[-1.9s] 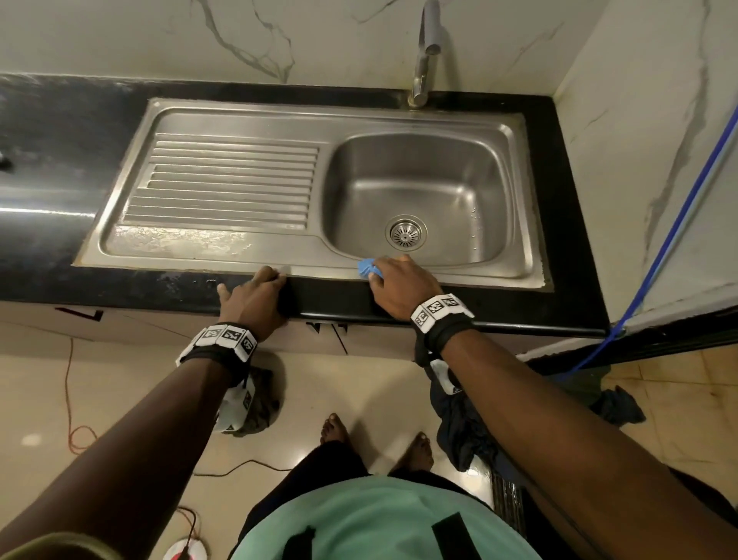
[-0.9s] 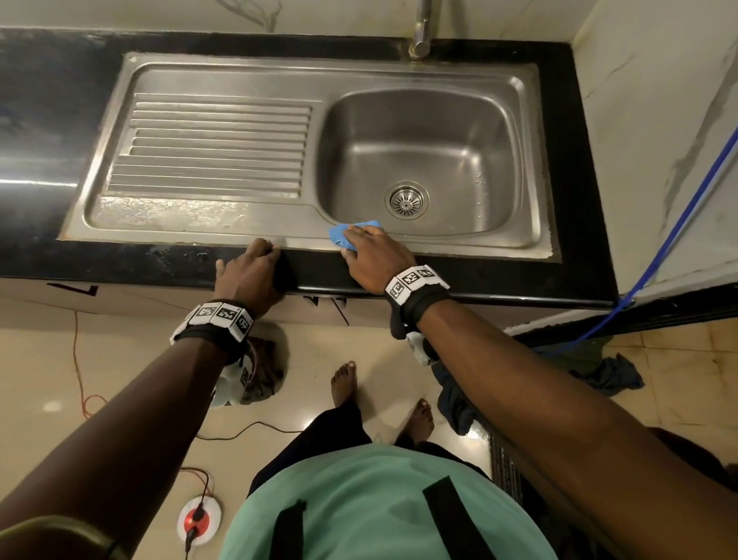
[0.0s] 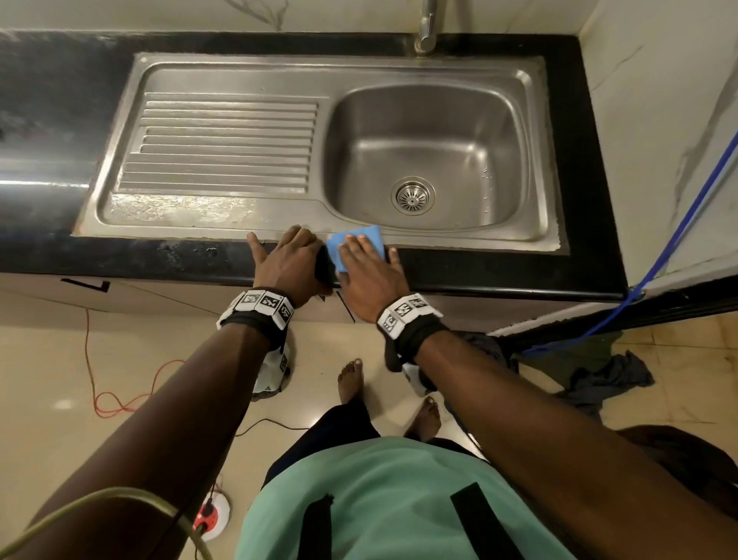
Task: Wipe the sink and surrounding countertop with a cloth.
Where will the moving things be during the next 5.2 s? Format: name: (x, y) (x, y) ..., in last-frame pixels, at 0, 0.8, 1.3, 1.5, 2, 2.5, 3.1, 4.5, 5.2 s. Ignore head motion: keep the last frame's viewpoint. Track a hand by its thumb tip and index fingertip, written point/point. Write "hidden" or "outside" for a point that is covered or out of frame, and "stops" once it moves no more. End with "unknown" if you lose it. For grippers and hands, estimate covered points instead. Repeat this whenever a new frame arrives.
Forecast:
blue cloth: (353, 244) (430, 257) (379, 274) (359, 259) (400, 235) (470, 237) (409, 230) (440, 235) (529, 223)
left hand: (328, 291)/(319, 253) (329, 293)/(318, 251) (328, 293)/(320, 256) (330, 292)/(321, 253) (329, 294)/(320, 256) (360, 292)/(354, 239) (380, 296)/(372, 250) stops
right hand: (340, 273)/(343, 244) (426, 292)/(426, 256) (374, 315)/(370, 275) (355, 299)/(350, 260) (395, 259)/(395, 235) (457, 257)/(463, 237) (398, 246)/(397, 230) (446, 239)/(449, 235) (523, 243)/(526, 225)

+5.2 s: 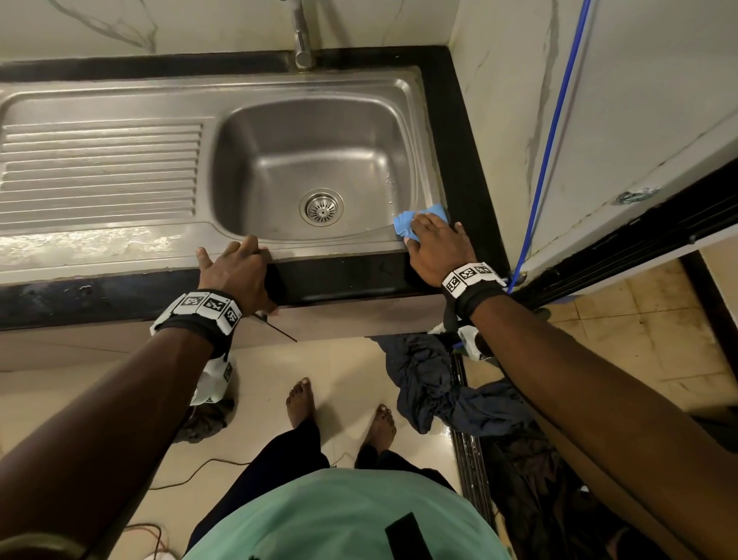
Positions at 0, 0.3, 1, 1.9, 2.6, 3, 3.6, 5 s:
blue cloth: (415, 222) (406, 231) (318, 270) (366, 254) (453, 255) (426, 258) (298, 256) (220, 180)
left hand: (276, 318)/(268, 270) (276, 318)/(267, 271) (275, 315)/(266, 269) (278, 319)/(268, 269) (276, 319)/(267, 271) (277, 321)/(265, 271) (280, 312)/(267, 256) (204, 209)/(186, 167)
right hand: (411, 241)/(414, 223) (390, 246)/(399, 236) (319, 309)/(315, 270) (354, 287)/(359, 253) (443, 281)/(448, 249) (405, 291)/(413, 256) (288, 286)/(286, 254) (213, 181)/(219, 199)

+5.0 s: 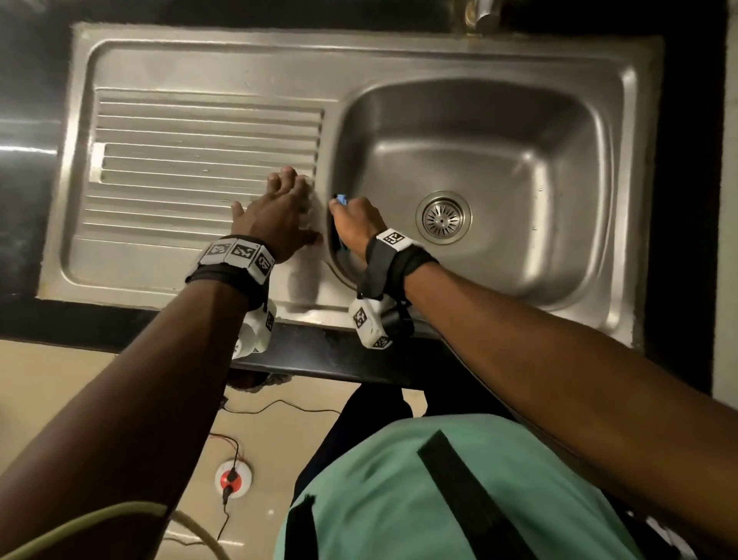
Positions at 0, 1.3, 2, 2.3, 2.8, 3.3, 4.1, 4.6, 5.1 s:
blue cloth: (341, 202) (357, 269) (413, 289) (417, 288) (453, 295) (429, 296) (485, 297) (528, 296) (534, 295)
left hand: (319, 238)/(301, 176) (321, 240)/(300, 177) (318, 240)/(300, 179) (317, 240)/(299, 180) (320, 239)/(299, 178) (318, 243)/(302, 184) (316, 246)/(303, 190) (316, 248)/(302, 193) (311, 250)/(299, 195)
right hand: (335, 207)/(336, 223) (361, 268)/(372, 268) (401, 284)/(410, 289) (404, 285)/(404, 287) (442, 291)/(450, 294) (421, 290)/(426, 297) (484, 293)/(478, 296) (547, 283)/(540, 289) (557, 284)/(551, 281)

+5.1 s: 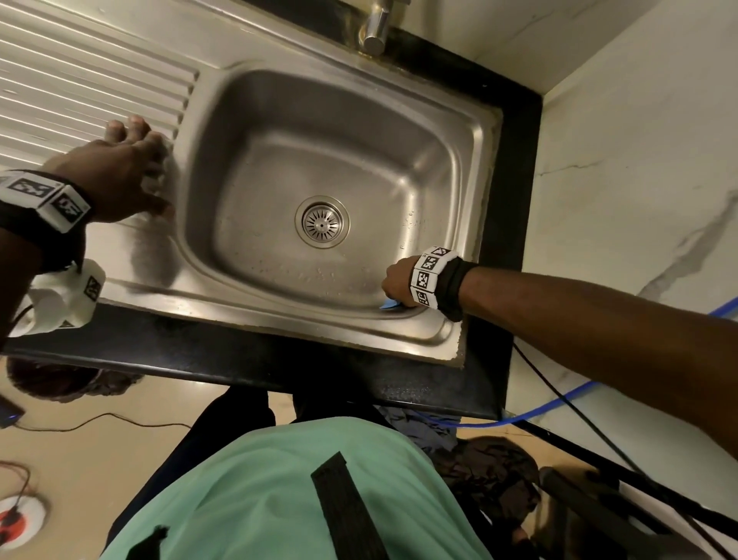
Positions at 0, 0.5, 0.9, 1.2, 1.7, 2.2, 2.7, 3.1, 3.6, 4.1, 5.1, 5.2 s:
blue cloth: (391, 305) (403, 280) (406, 233) (410, 241) (417, 253) (450, 195) (383, 293) (265, 282) (202, 176) (223, 143) (232, 96) (249, 66)
left hand: (159, 224)/(153, 157) (159, 230)/(155, 162) (150, 227)/(154, 162) (156, 230)/(166, 169) (152, 238)/(153, 170) (154, 224)/(151, 155) (155, 215)/(148, 140) (161, 216)/(151, 135) (167, 215)/(149, 130) (168, 215)/(150, 131) (157, 205)/(151, 131) (147, 202)/(145, 127)
right hand: (410, 297)/(406, 294) (410, 271)/(411, 266) (409, 228)/(413, 219) (415, 223)/(414, 220) (420, 239)/(417, 234) (422, 227)/(422, 230) (370, 288)/(377, 285) (247, 266)/(258, 268) (200, 143)/(206, 153) (224, 154)/(226, 153) (228, 96)/(222, 96) (238, 73)/(238, 73)

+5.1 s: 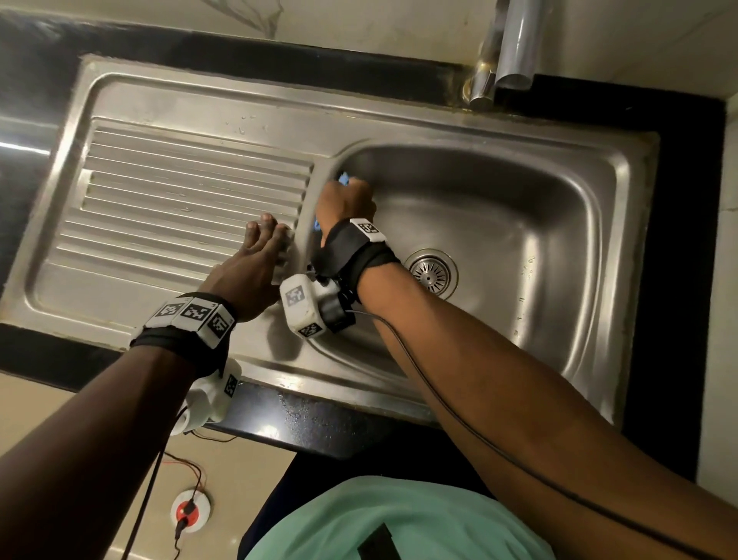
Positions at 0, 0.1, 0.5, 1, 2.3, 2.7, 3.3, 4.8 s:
blue cloth: (341, 182) (356, 152) (372, 169) (395, 166) hidden (457, 143) (364, 184) (672, 439)
left hand: (283, 288)/(278, 224) (275, 287)/(273, 222) (283, 296)/(280, 224) (289, 293)/(278, 221) (285, 290)/(274, 219) (288, 291)/(278, 220) (287, 293)/(274, 221) (567, 410)/(559, 354)
right hand: (339, 184)/(333, 183) (346, 163)/(346, 159) (357, 168)/(347, 176) (384, 169)/(378, 173) (532, 123)/(514, 144) (391, 133)/(405, 146) (366, 179)/(362, 189) (674, 492)/(668, 437)

